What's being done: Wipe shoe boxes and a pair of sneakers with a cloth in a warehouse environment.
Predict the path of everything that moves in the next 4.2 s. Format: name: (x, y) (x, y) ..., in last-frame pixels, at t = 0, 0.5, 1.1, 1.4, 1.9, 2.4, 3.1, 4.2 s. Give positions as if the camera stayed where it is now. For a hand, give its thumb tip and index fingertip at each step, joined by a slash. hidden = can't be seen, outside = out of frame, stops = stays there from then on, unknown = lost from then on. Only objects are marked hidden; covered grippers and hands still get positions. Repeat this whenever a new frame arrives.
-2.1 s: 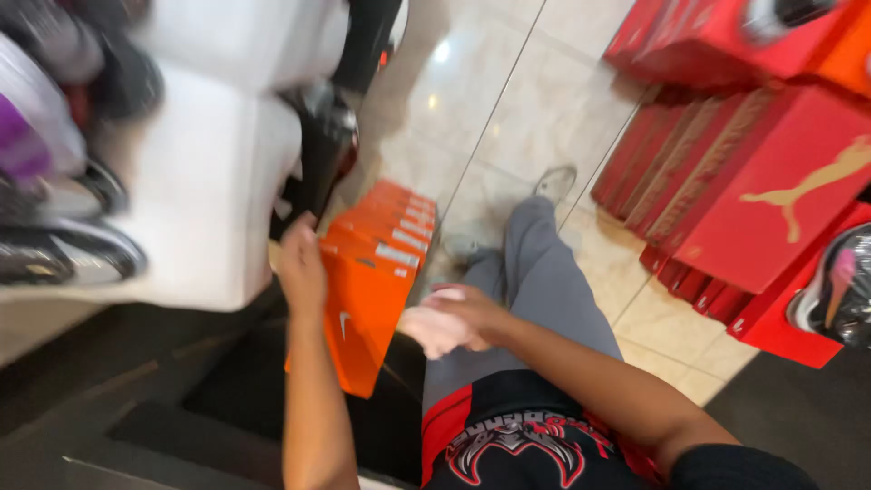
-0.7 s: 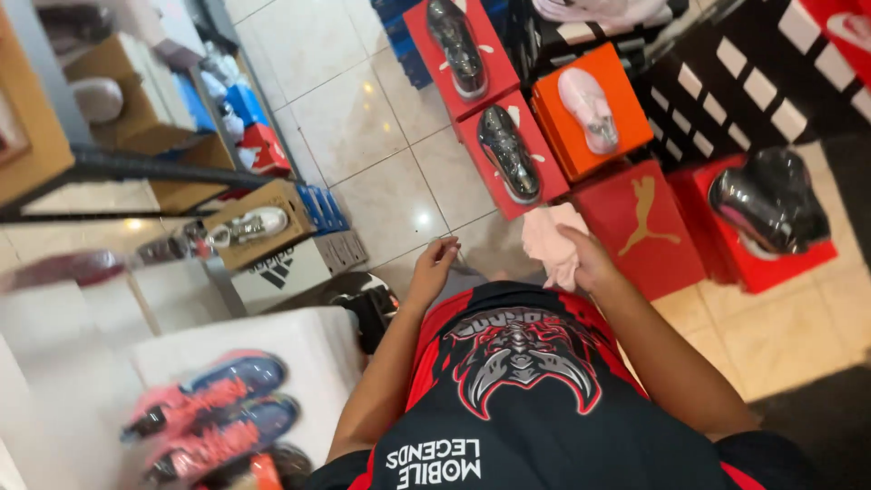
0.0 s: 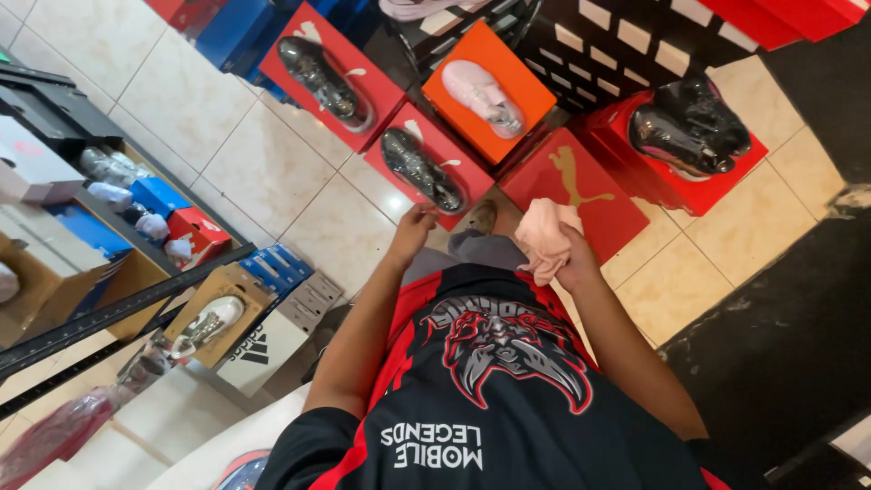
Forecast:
pink cloth: (544, 235) (541, 209) (517, 192) (764, 121) (757, 91) (769, 211) (422, 64) (687, 306)
red Nike shoe box with large white logo: (789, 16) (789, 16) (789, 16) (789, 16) outside (548, 106) (520, 161) (581, 311)
left hand: (436, 214)/(436, 205) (431, 184)/(409, 186) (414, 169)/(385, 162) outside outside (426, 91)/(435, 10) (382, 156)/(394, 76) (516, 310)/(531, 216)
right hand: (552, 216)/(538, 220) (548, 196)/(554, 198) (521, 178)/(537, 181) (811, 131)/(796, 91) (796, 87)/(818, 65) (747, 210)/(805, 213) (378, 95)/(400, 37) (672, 291)/(698, 286)

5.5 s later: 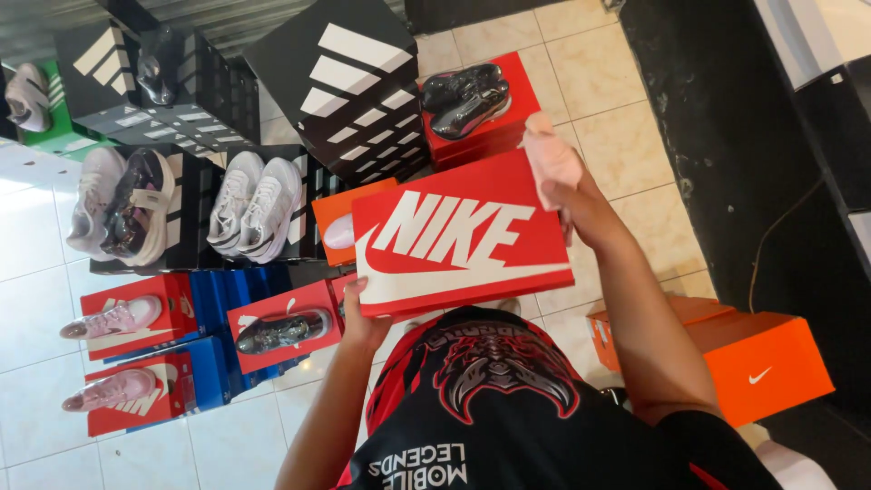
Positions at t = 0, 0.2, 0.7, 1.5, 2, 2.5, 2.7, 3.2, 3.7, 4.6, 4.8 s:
pink cloth: (551, 161) (534, 152) (560, 150) (476, 247) (536, 236) (631, 253) (667, 259) (733, 239) (828, 271) (693, 390) (720, 426)
red Nike shoe box with large white logo: (460, 234) (457, 231) (461, 208) (509, 159) (483, 171) (586, 210) (603, 206) (755, 173) (811, 172) (800, 338) (808, 382)
left hand: (366, 274)/(387, 251) (366, 272)/(394, 256) (377, 251)/(403, 245) (425, 231)/(462, 232) (444, 240)/(397, 222) (469, 203)/(471, 182) (551, 196)/(544, 187) (704, 159)/(699, 185) (786, 154)/(763, 192) (794, 309)/(770, 279) (804, 364)/(778, 329)
right hand: (539, 182)/(542, 138) (527, 178)/(533, 140) (561, 179)/(545, 170) (488, 260)/(484, 236) (533, 221)/(533, 190) (643, 221)/(611, 218) (680, 200)/(651, 212) (686, 263)/(715, 238) (823, 278)/(816, 262) (749, 431)/(721, 408) (786, 447)/(734, 463)

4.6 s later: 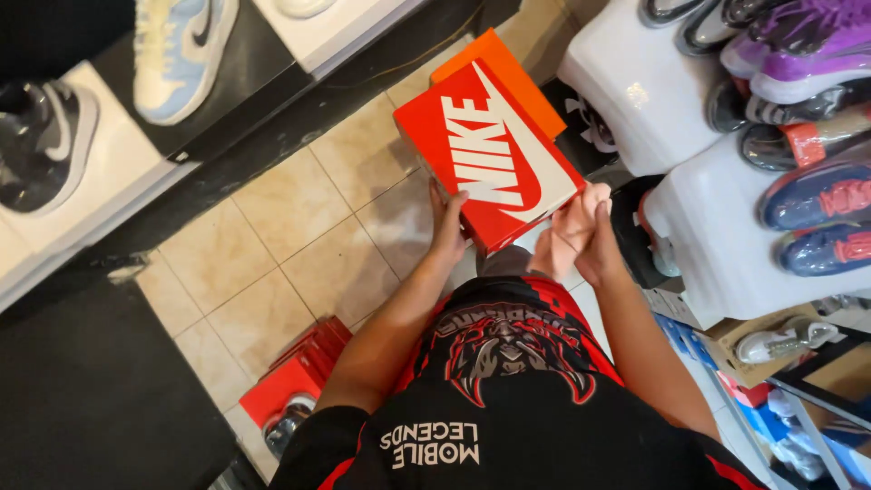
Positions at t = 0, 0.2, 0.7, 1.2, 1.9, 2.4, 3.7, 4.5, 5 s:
pink cloth: (569, 231) (588, 176) (577, 142) (583, 96) (570, 90) (564, 74) (808, 150) (810, 134) outside
red Nike shoe box with large white logo: (490, 152) (524, 108) (510, 70) (510, 76) (504, 68) (501, 68) (596, 55) stops
black and white Nike sneaker: (806, 106) (806, 106) (806, 106) (806, 106) (806, 106) (806, 106) (829, 92) (865, 71) outside
left hand: (468, 182)/(430, 173) (511, 133)/(471, 132) (506, 102)/(469, 104) (477, 115)/(484, 120) (482, 87)/(469, 110) (485, 92)/(475, 120) (783, 121)/(757, 101) (822, 104)/(772, 107) (796, 122)/(760, 136)
right hand: (601, 191)/(574, 189) (599, 130)/(617, 145) (576, 114)/(573, 114) (557, 71)/(554, 85) (542, 68)/(541, 89) (540, 72)/(555, 78) (838, 125)/(824, 138) (847, 110)/(803, 123) outside

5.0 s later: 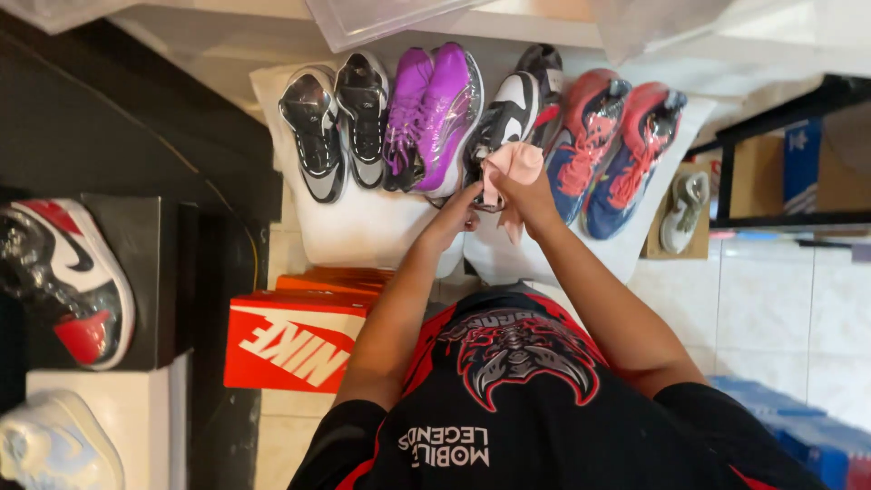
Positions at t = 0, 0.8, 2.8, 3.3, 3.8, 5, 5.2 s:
pink cloth: (512, 174) (584, 327) (705, 331) (775, 407) (698, 374) (740, 374) (793, 356)
black and white Nike sneaker: (504, 133) (579, 300) outside outside (794, 463) (710, 471) outside
left hand: (484, 181)/(482, 190) (545, 345)/(545, 241) (657, 310)/(641, 340) (643, 322)/(649, 262) (643, 361)/(659, 294) (595, 330)/(623, 295) (608, 330)/(639, 285)
right hand: (480, 177)/(508, 153) (578, 330)/(605, 274) (702, 321)/(657, 295) (730, 416)/(773, 363) (648, 393)/(711, 332) (677, 382)/(724, 343) (756, 394)/(744, 333)

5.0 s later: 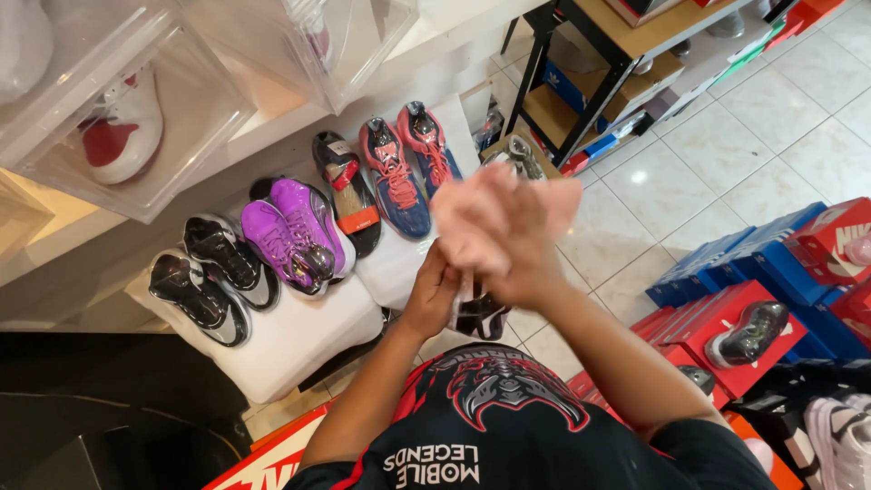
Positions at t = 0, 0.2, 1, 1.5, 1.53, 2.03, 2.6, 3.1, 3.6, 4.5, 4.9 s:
pink cloth: (493, 218) (514, 185) (508, 215) (476, 207) (483, 185) (512, 191) (453, 192) (463, 215) (507, 248) (473, 208) (479, 240)
black and white Nike sneaker: (482, 279) (475, 249) (463, 240) (468, 265) (474, 259) (470, 243) (471, 232) (461, 212) (440, 195) (485, 269) (444, 228)
left hand: (449, 272)/(450, 237) (430, 260)/(438, 220) (421, 250)/(424, 224) (440, 258)/(441, 222) (441, 258)/(441, 220) (427, 255)/(434, 218) (435, 234)/(431, 195) (429, 226)/(432, 195) (407, 218)/(406, 198) (439, 255)/(451, 230) (403, 251)/(416, 227)
right hand: (472, 253)/(463, 207) (510, 222)/(492, 196) (508, 228)/(494, 248) (459, 247)/(452, 191) (473, 223)/(470, 168) (513, 196)/(487, 198) (455, 236)/(443, 183) (450, 238)/(448, 187) (510, 232)/(499, 212) (474, 241)/(476, 180) (480, 289)/(478, 209)

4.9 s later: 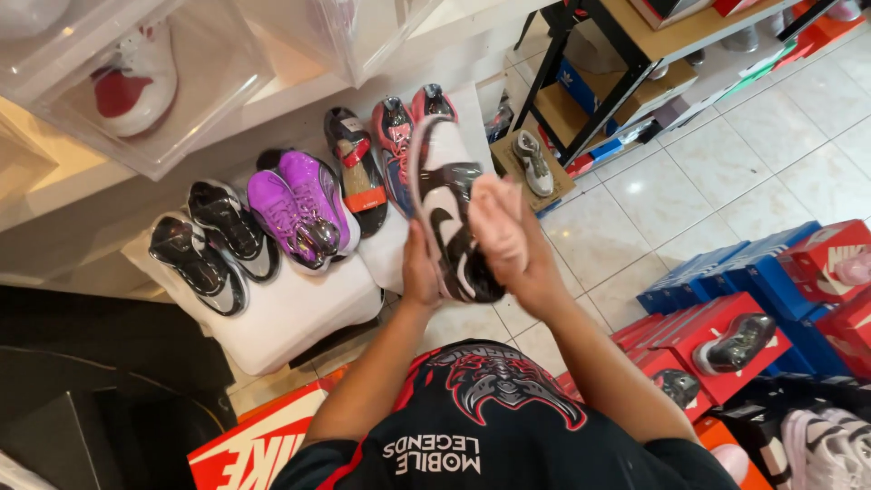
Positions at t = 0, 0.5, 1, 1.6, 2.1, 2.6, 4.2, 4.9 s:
pink cloth: (497, 220) (508, 259) (497, 205) (551, 166) (565, 165) (548, 213) (527, 309) (443, 289)
black and white Nike sneaker: (456, 211) (441, 199) (485, 257) (504, 252) (506, 251) (500, 228) (477, 220) (398, 343)
left hand: (414, 230)/(427, 208) (403, 214)/(432, 190) (463, 244)/(473, 225) (483, 239)/(493, 207) (462, 239)/(482, 215) (451, 218)/(450, 203) (467, 264)/(457, 241) (420, 382)/(361, 352)
right hand: (494, 269)/(499, 189) (505, 263)/(491, 229) (462, 234)/(477, 174) (540, 196)/(533, 139) (572, 142)/(530, 147) (545, 201)/(499, 194) (535, 313)/(527, 257) (446, 268)/(446, 264)

